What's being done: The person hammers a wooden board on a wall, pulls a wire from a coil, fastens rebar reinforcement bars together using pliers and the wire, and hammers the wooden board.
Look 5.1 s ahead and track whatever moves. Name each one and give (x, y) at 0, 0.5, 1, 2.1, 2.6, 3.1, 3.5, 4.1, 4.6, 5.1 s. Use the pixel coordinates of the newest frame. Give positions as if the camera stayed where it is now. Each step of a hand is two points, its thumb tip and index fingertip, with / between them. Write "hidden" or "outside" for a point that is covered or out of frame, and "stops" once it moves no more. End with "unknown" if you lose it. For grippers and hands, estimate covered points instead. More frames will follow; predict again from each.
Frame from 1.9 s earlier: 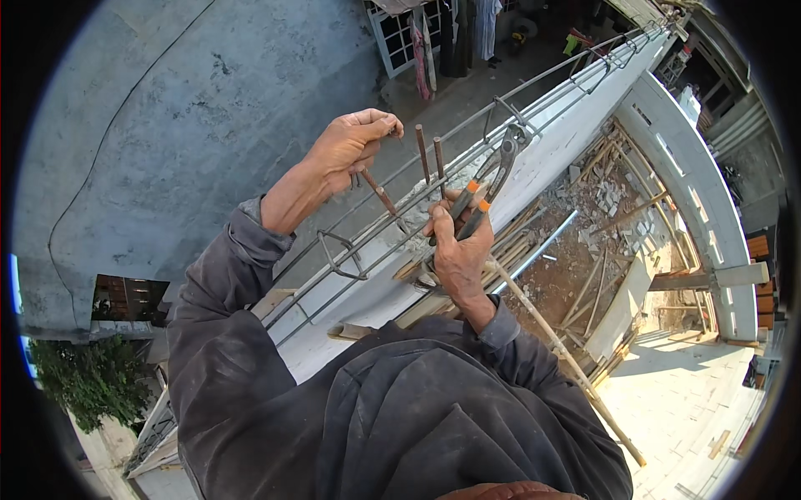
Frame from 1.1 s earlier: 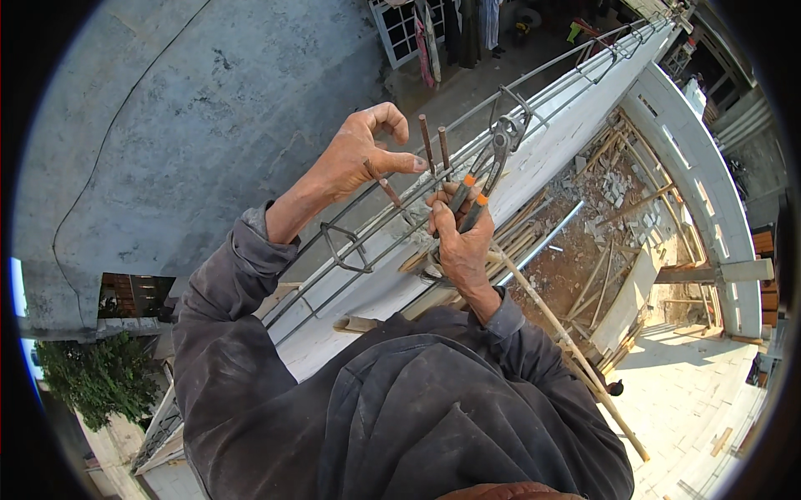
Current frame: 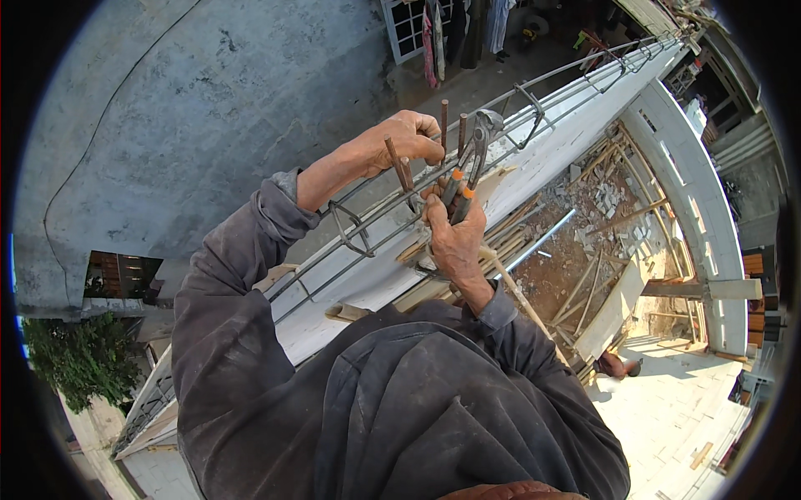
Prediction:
orange and black handled pliers: (468, 170) (473, 172) (472, 169) (458, 223) (456, 215) (459, 215) (463, 218) (452, 215) (455, 221) (457, 224)
thin tie wire: (433, 171) (437, 176) (441, 178) (446, 176) (447, 172) (448, 168) stops
left hand: (437, 156)/(438, 143) (441, 165)/(436, 155) (444, 166)/(436, 167) (433, 178)/(429, 169) (432, 179)/(422, 167) (432, 179)/(420, 165) (427, 155)/(437, 133) (455, 140)/(445, 126) (458, 122)/(449, 132) (456, 117)/(425, 135)
right hand: (432, 194)/(437, 181) (431, 200)/(434, 187) (427, 200)/(430, 187) (463, 248)/(459, 212) (462, 244)/(453, 199) (445, 243)/(445, 212) (446, 257)/(462, 224) (452, 242)/(438, 231) (481, 242)/(431, 244) (465, 247)/(447, 238)

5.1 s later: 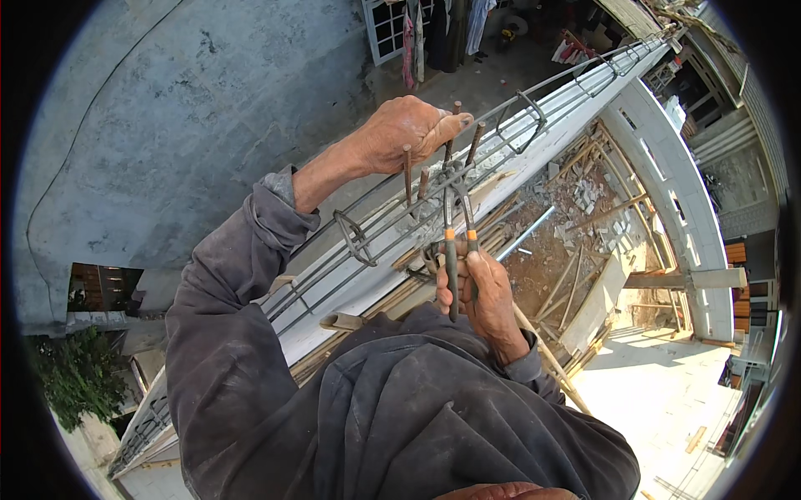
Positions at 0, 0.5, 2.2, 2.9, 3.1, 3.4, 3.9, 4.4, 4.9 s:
right hand: (469, 252)/(448, 244) (465, 267)/(473, 232) (473, 261)/(439, 243) (448, 236)/(440, 214) (453, 235)/(436, 223) (491, 250)/(439, 233) (459, 244)/(468, 220) (485, 231)/(449, 238) (460, 251)/(478, 223)

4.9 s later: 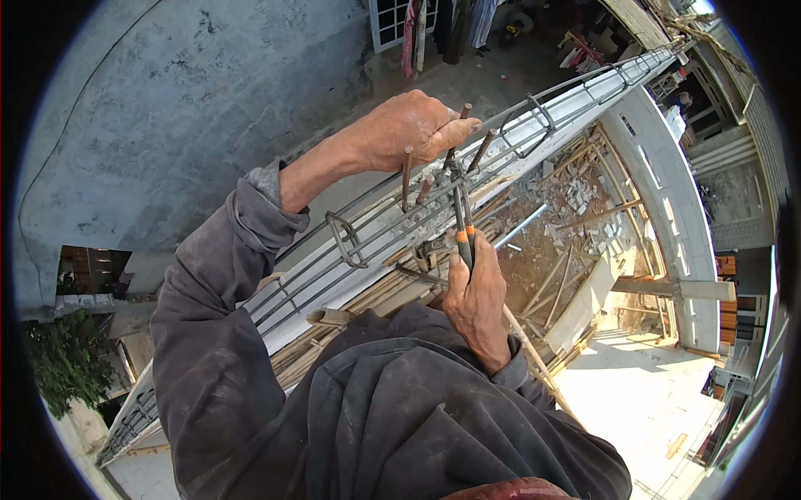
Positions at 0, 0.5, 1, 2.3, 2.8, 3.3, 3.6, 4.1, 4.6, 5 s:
orange and black handled pliers: (463, 222) (457, 224) (450, 225) (447, 224) (463, 229) (425, 216) (426, 221) (415, 221) (416, 212) (424, 219)
thin tie wire: (452, 157) (450, 158) (457, 158) (454, 159) (467, 158) (429, 152) (430, 155) (421, 152) (418, 154) (425, 159)
left hand: (475, 125)/(427, 142) (473, 122)/(428, 144) (475, 119)/(428, 134) (480, 123)/(431, 138) (487, 125)/(443, 138) (452, 112)/(421, 130) (449, 113)/(419, 131) (442, 113)/(425, 131) (424, 103)/(417, 118) (438, 109)/(416, 129)
right hand: (454, 254)/(474, 226) (471, 241)/(433, 240) (463, 236)/(427, 251) (432, 255)/(416, 259) (470, 278)/(409, 261) (410, 255)/(430, 226) (434, 249)/(390, 237) (423, 254)/(389, 246) (402, 253)/(433, 225) (446, 245)/(406, 236)

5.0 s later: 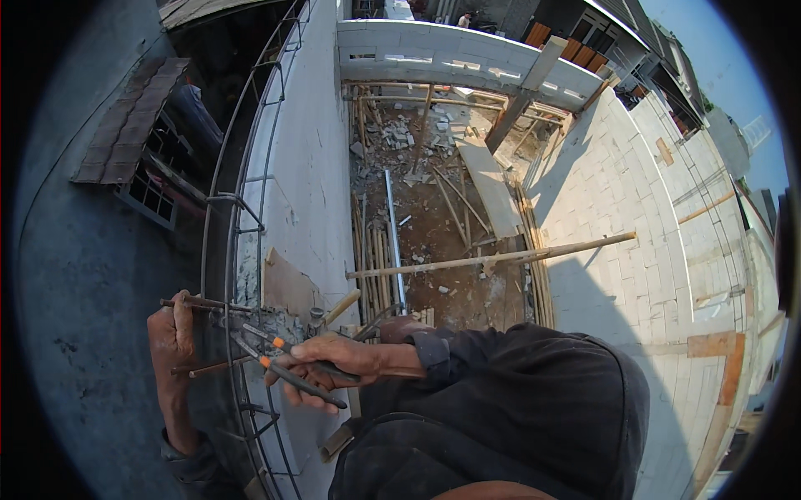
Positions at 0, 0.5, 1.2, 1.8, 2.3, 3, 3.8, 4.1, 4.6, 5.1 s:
orange and black handled pliers: (267, 349) (264, 353) (325, 376) (339, 280) (352, 293) (359, 319) (399, 313) (394, 306) (385, 303) (411, 265)
thin tie wire: (219, 320) (220, 322) (277, 371) (290, 260) (297, 275) (310, 309) (349, 277) (344, 270) (341, 273) (293, 248)
left hand: (186, 286)/(199, 306) (174, 298)/(192, 301) (180, 312)/(195, 313) (197, 426)/(198, 422) (288, 287)/(285, 269) (298, 305)/(303, 304) (324, 260)/(333, 264) (321, 249)/(331, 256) (329, 254)/(349, 259) (279, 249)/(294, 242)
right hand: (294, 346)/(276, 367) (285, 372)/(274, 392) (361, 390)/(348, 393) (353, 304)/(341, 295) (371, 307)/(343, 286) (392, 331)/(359, 312) (428, 332)/(390, 333) (426, 327)/(385, 323) (416, 317)/(380, 308) (418, 290)/(400, 272)

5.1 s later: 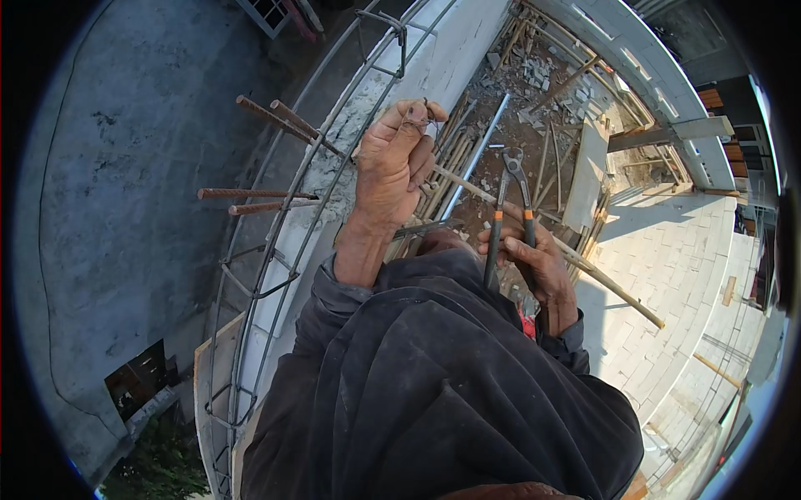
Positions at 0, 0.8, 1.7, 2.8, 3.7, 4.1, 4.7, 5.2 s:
orange and black handled pliers: (513, 206) (501, 172) (415, 180) (379, 164) (383, 170) (384, 173) (368, 174) (393, 159)
thin tie wire: (425, 117) (424, 191) (324, 216) (328, 200) (329, 207) (332, 208) (330, 201) (337, 198)
left hand: (409, 109)/(430, 112) (410, 166)/(425, 168) (331, 224)/(302, 200) (317, 218)/(308, 190) (320, 213)/(306, 198) (313, 215)/(292, 196) (316, 211)/(303, 197) (317, 212)/(305, 200)
right hand: (507, 234)/(497, 203) (463, 199)/(455, 195) (397, 204)/(395, 198) (351, 191)/(349, 193) (351, 194)/(354, 201) (353, 195)/(357, 204) (347, 195)/(346, 196) (363, 185)/(360, 186)

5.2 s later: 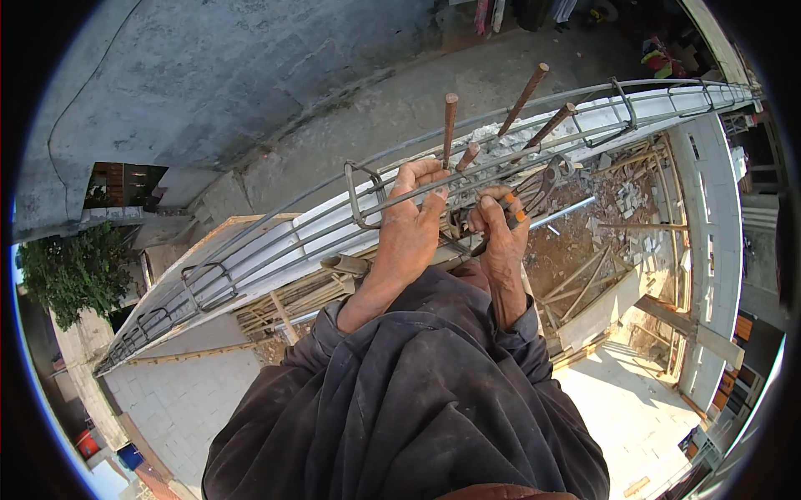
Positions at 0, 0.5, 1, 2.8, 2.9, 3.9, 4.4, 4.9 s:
orange and black handled pliers: (526, 197) (508, 194) (502, 195) (497, 196) (500, 194) (457, 226) (503, 217) (492, 250)
left hand: (442, 186)/(435, 165) (435, 182)/(431, 165) (440, 182)/(437, 177) (437, 195)/(428, 173) (437, 193)/(429, 172) (428, 187)/(440, 168) (430, 175)/(440, 175) (433, 175)/(445, 174)
right hand: (487, 195)/(482, 193) (476, 190)/(470, 194) (464, 196)/(458, 199) (461, 198)/(454, 204) (462, 196)/(452, 204) (462, 202)/(468, 191) (480, 221)/(487, 195) (490, 274)/(478, 241)

